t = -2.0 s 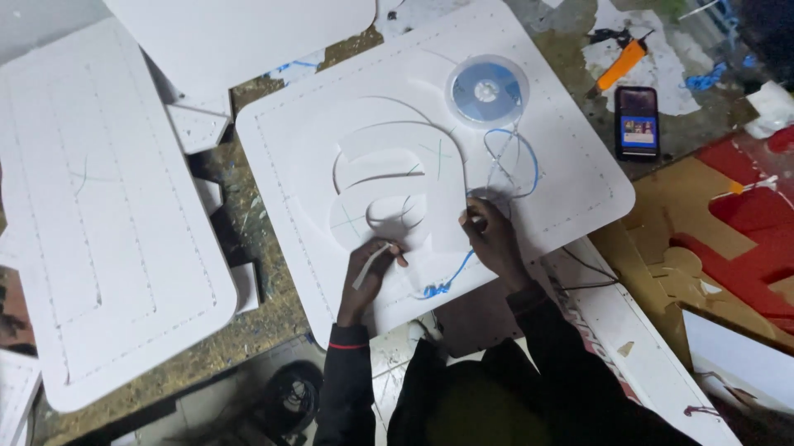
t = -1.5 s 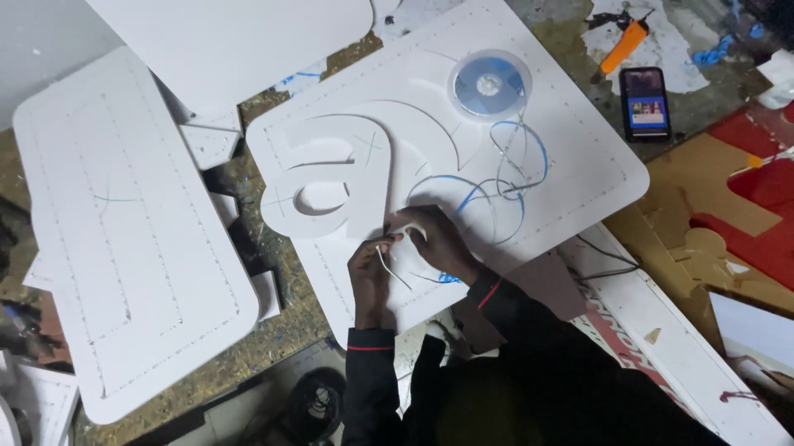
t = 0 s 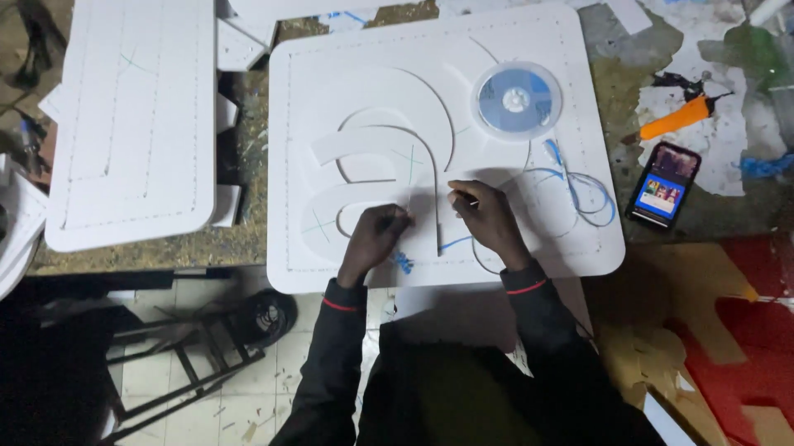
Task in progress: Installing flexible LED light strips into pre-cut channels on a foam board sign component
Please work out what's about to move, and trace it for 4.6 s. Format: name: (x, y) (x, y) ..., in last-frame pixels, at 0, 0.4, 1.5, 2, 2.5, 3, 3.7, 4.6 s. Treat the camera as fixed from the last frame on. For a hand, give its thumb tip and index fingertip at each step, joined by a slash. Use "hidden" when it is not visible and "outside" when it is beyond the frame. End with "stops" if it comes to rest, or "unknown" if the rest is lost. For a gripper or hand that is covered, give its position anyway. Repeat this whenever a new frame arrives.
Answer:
LED strip with blue backing: (444, 242) (422, 234) (384, 188) (383, 190) (383, 188) (384, 188) (373, 184) (334, 190)
left hand: (413, 214)/(411, 225) (409, 239)/(415, 244) (364, 187)/(359, 190) (364, 189)/(359, 190) (366, 186)/(359, 191) (366, 185)/(360, 192) (369, 187)/(362, 191) (305, 197)/(309, 191)
right hand: (450, 198)/(449, 186) (417, 229)/(410, 221) (419, 192)/(405, 185) (418, 194)/(400, 189) (418, 197)/(402, 192) (419, 193)/(402, 192) (396, 198)/(375, 181) (394, 203)/(365, 190)

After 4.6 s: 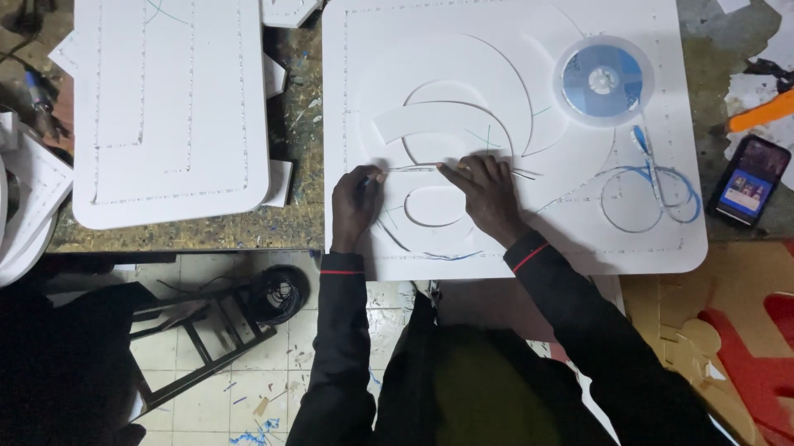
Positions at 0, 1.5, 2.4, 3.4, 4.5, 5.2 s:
white foam letter a: (447, 177) (522, 168) (517, 160) stops
LED strip with blue backing: (407, 170) (466, 159) (478, 161) (457, 167) (462, 159) (455, 159)
left hand: (378, 176)/(380, 169) (371, 183)/(356, 158) (460, 174)/(460, 173) (441, 187)/(442, 179) (440, 172)/(447, 162) (439, 182)/(444, 170)
right hand: (469, 186)/(441, 171) (540, 180)/(521, 157) (522, 179)/(494, 166) (499, 185)/(475, 167) (496, 180)/(476, 164) (485, 180)/(464, 161)

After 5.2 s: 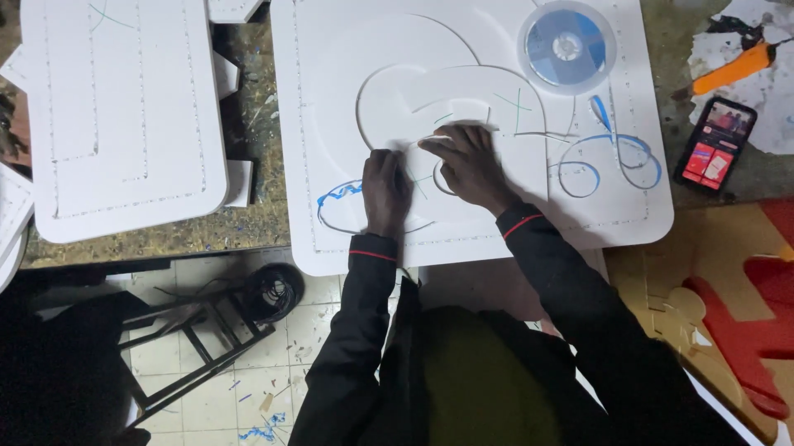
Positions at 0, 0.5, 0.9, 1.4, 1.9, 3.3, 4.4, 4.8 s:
LED strip with blue backing: (413, 146) (405, 154) (403, 156) (411, 150) (397, 169) (441, 137) (468, 126) (476, 124)
left hand: (399, 171)/(403, 158) (395, 178)/(399, 165) (398, 186)/(398, 170) (395, 189)/(393, 170) (416, 223)/(405, 190) (409, 147)/(409, 141) (409, 125)/(421, 122) (409, 126)/(418, 121)
right hand: (445, 165)/(422, 147) (443, 165)/(412, 148) (442, 166)/(412, 155) (445, 167)/(430, 136) (405, 186)/(409, 163) (528, 136)/(524, 136) (547, 137)/(541, 140) (568, 136)/(557, 137)

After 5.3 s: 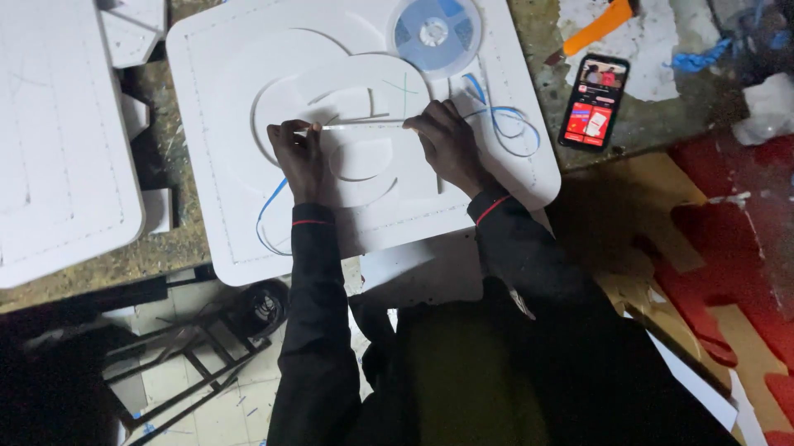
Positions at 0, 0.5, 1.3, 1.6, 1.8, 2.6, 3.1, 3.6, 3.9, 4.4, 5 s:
LED strip with blue backing: (347, 126) (341, 132) (351, 131) (352, 136) (354, 134) (338, 132) (329, 133) (326, 133) (326, 135) (323, 139) (317, 145)
left hand: (311, 121)/(308, 125) (310, 122)/(307, 135) (325, 130)/(318, 129) (329, 141)/(320, 134) (325, 142)/(328, 134) (304, 137)/(302, 128) (297, 131)/(300, 132) (293, 134)/(299, 132) (298, 139)/(300, 136) (308, 151)/(308, 148) (314, 170)/(314, 159)
right hand: (417, 129)/(405, 127) (419, 129)/(405, 130) (627, 112)/(638, 88) (632, 112)/(635, 82) (643, 106)/(647, 79) (398, 146)/(384, 140) (390, 146)/(370, 131) (385, 149)/(360, 132) (371, 149)/(343, 136) (363, 148)/(333, 137) (357, 146)/(324, 146)

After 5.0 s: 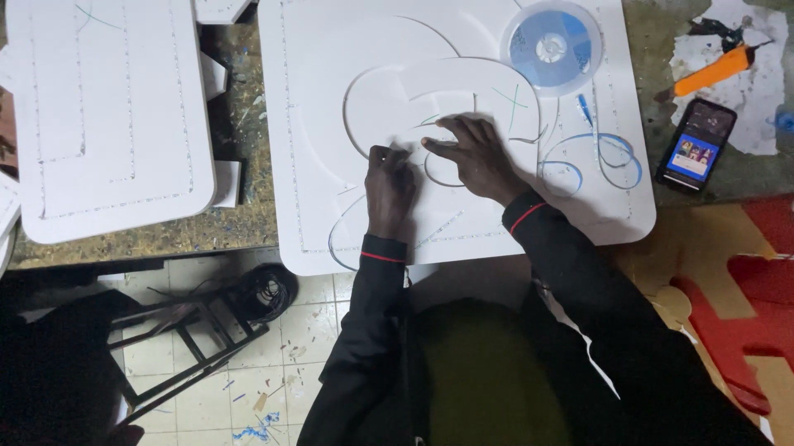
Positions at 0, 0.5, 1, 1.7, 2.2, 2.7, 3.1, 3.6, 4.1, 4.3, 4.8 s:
white foam letter a: (464, 134) (468, 154) (467, 171) (468, 174) stops
LED strip with blue backing: (416, 145) (415, 135) (412, 143) (414, 144) (416, 146) (413, 148) (411, 148) (399, 152) (396, 158) (397, 157) (385, 154)
left hand: (405, 169)/(407, 158) (396, 148)/(401, 142) (400, 151)/(404, 149) (399, 152)/(403, 145) (400, 150)/(402, 148) (401, 155)/(404, 150) (401, 157)/(404, 152) (385, 169)/(393, 164) stops
right hand: (458, 153)/(426, 148) (449, 161)/(429, 140) (449, 174)/(425, 143) (431, 148)/(429, 143) (445, 147)/(432, 150) (440, 160)/(421, 151) (426, 160)/(419, 152) (431, 159)/(414, 155) (430, 160)/(407, 159) (430, 158)/(407, 159) (406, 172)/(382, 151)

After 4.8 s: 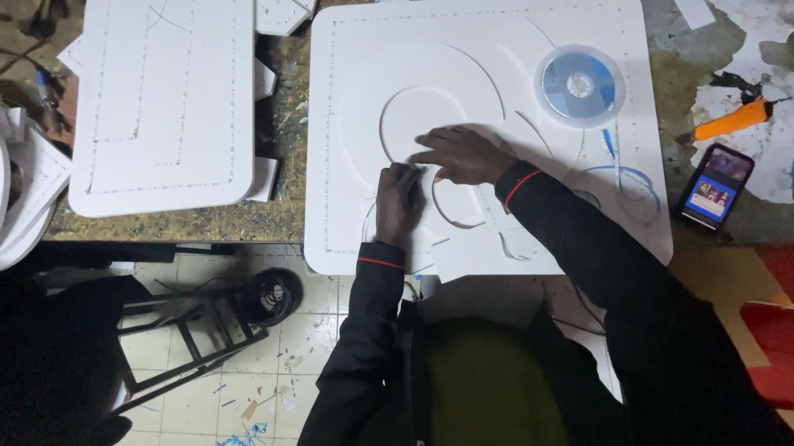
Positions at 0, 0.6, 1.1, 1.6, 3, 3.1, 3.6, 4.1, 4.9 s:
white foam letter a: (491, 193) (499, 215) (501, 213) (500, 214) (511, 204) (505, 204) (501, 203) stops
LED strip with blue backing: (416, 162) (467, 155) (466, 158) (463, 159) (487, 133) (480, 131) (481, 129) (487, 143) (480, 150)
left hand: (417, 181)/(424, 176) (444, 177)/(453, 169) (441, 173)/(448, 170) (442, 175)/(451, 169) (369, 189)/(362, 151) (396, 173)/(388, 138) (378, 122)/(393, 105) (463, 150)/(468, 146) (459, 158)/(466, 154)
right hand: (434, 181)/(413, 159) (482, 169)/(486, 147) (482, 164)/(482, 156) (485, 171)/(478, 168) (518, 151)/(531, 143) (510, 151)/(525, 141) (514, 153)/(517, 139) (509, 156)/(508, 143) (510, 167)/(495, 152)

